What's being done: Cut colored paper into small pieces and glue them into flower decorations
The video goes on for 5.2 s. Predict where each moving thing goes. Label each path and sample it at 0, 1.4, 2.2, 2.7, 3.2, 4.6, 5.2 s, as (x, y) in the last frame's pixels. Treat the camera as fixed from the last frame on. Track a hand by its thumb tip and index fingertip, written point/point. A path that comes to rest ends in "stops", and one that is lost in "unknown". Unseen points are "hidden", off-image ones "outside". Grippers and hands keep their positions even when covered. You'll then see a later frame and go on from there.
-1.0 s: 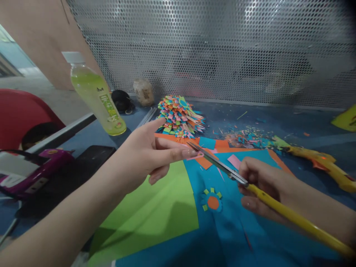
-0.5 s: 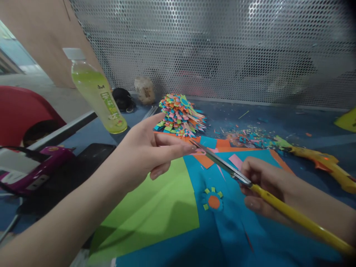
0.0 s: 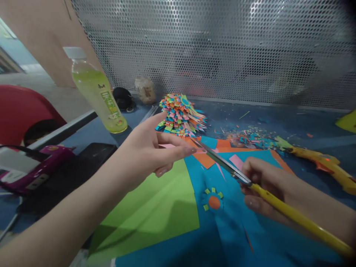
small pink paper piece: (194, 147) (195, 146) (194, 143) (197, 142) (201, 143) (197, 143) (200, 144)
left hand: (194, 150)/(171, 112) (197, 148)/(172, 108) (196, 147)/(172, 107) (195, 144)/(163, 96) (201, 148)/(177, 109) (194, 144)/(166, 97) (200, 145)/(170, 104)
right hand: (236, 194)/(250, 191) (243, 192)/(246, 192) (240, 197)/(246, 191) (233, 198)/(246, 190) (243, 195)/(245, 192) (229, 195)/(243, 192) (228, 193)/(242, 189)

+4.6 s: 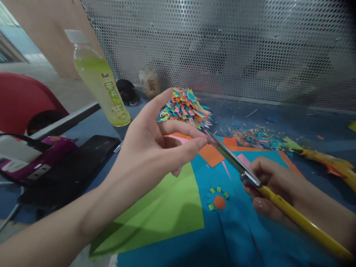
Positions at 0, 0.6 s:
left hand: (206, 140)/(176, 88) (212, 141)/(179, 95)

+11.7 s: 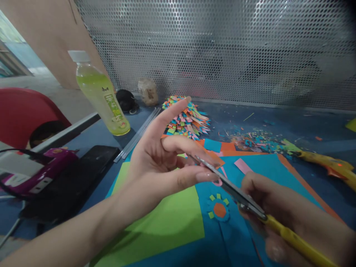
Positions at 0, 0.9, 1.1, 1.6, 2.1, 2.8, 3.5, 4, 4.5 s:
scissors with yellow and red handles: (267, 219) (263, 214) (258, 208) (257, 205) (253, 194) (255, 167) (254, 164) (251, 164) (260, 156)
small pink paper piece: (216, 178) (213, 173) (211, 165) (210, 161) (196, 150) (196, 170) hidden hidden hidden
thin U-shaped pink paper offcut: hidden hidden hidden (202, 195) (202, 195) (202, 195) (204, 183) hidden hidden
left hand: (210, 175)/(193, 101) (211, 170)/(198, 102) (210, 164)/(198, 106) (204, 161)/(200, 108) (201, 142)/(194, 114) (201, 167)/(197, 153) (204, 173)/(211, 153) (200, 180)/(214, 151) (204, 182)/(213, 139)
right hand: outside/(249, 221) (248, 250)/(249, 220) (246, 233)/(245, 217) (256, 220)/(249, 216) (246, 200)/(251, 203) (236, 175)/(254, 172) (237, 173)/(256, 170) (236, 172)/(255, 169) (241, 164)/(262, 159)

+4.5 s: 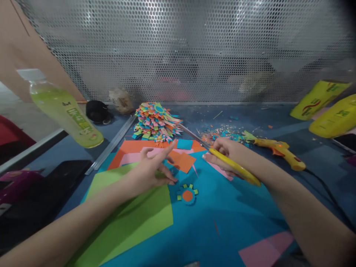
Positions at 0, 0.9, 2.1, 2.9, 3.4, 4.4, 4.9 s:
scissors with yellow and red handles: (212, 151) (242, 122) (248, 118) (237, 127) (229, 141) (222, 166) (222, 166)
blue paper flower with orange center and green petals: (187, 196) (187, 196) (187, 196) (187, 196) (187, 196) (189, 185) (176, 167)
left hand: (174, 181)/(177, 142) (176, 150)/(168, 136) unknown
right hand: (198, 160)/(215, 153) (225, 114)/(238, 129) (236, 118)/(251, 122) (233, 128)/(238, 129) (229, 144)/(231, 142) (250, 137)/(260, 142) unknown

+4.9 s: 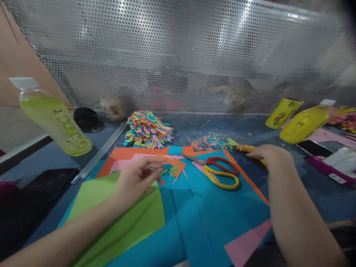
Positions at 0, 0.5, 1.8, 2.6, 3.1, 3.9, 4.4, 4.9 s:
blue paper flower with orange center and green petals: (169, 171) (167, 161) (164, 176) (165, 168) (166, 172) (167, 176) stops
yellow hot glue gun: hidden (260, 139) (194, 141) (195, 148) (201, 147) (205, 148) (202, 148) (202, 148)
left hand: (165, 169)/(164, 164) (160, 160)/(161, 152) (161, 175)/(163, 166) (159, 164)/(156, 167) (158, 166)/(160, 162) (159, 170)/(162, 163) stops

